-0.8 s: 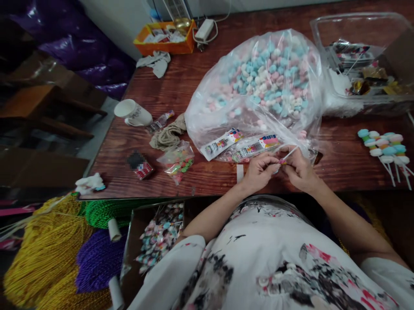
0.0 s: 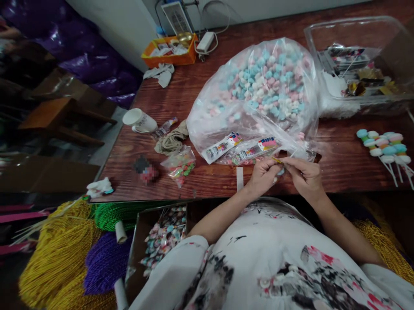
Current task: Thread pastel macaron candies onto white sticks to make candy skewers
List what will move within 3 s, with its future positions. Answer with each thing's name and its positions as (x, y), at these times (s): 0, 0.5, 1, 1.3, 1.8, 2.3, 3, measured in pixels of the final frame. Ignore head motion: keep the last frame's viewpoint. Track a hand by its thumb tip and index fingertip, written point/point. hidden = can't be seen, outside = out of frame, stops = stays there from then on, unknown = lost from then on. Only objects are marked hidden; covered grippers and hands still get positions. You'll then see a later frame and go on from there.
wrapped pastel candy skewer: (279, 171) (281, 173) (276, 198) (278, 200) (279, 206) (291, 170) (287, 154)
gold twist tie: (277, 160) (279, 161) (287, 188) (288, 181) (288, 171) (288, 161) (280, 165)
left hand: (287, 164)/(285, 167) (286, 168)/(283, 174) (287, 197)/(285, 195) (288, 200)/(289, 198) (290, 209)/(293, 208) (302, 212)/(303, 204) (279, 141)/(284, 137)
right hand: (288, 168)/(279, 163) (285, 173)/(288, 171) (299, 190)/(289, 191) (301, 195)/(288, 196) (300, 205)/(291, 206) (297, 168)/(297, 175) (291, 167)/(285, 167)

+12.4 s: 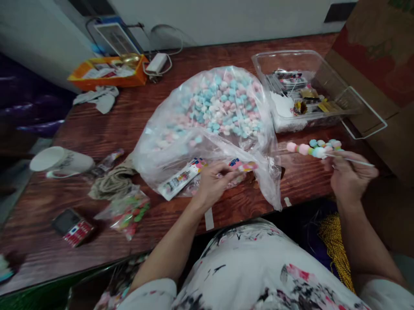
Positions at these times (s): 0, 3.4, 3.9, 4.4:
pastel candy skewer on white stick: (318, 152) (250, 174) (275, 183) (289, 189)
left hand: (239, 172)/(235, 176) (253, 185)/(247, 173) (279, 196)/(275, 184) (292, 205)/(287, 190)

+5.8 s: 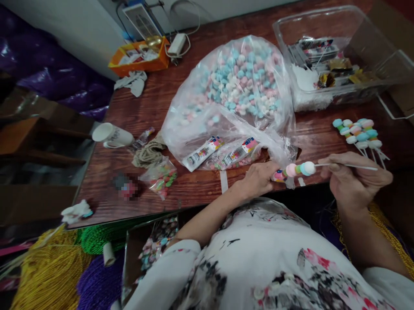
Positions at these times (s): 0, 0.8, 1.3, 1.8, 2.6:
pastel candy skewer on white stick: (308, 169) (303, 167) (277, 160) (280, 158) (272, 164)
clear printed candy wrapper: (278, 176) (277, 171) (272, 163) (272, 165) (266, 171)
left hand: (273, 180)/(277, 177) (295, 186)/(288, 177) (285, 171)/(280, 167) (277, 165)/(282, 164) (279, 156)/(278, 165)

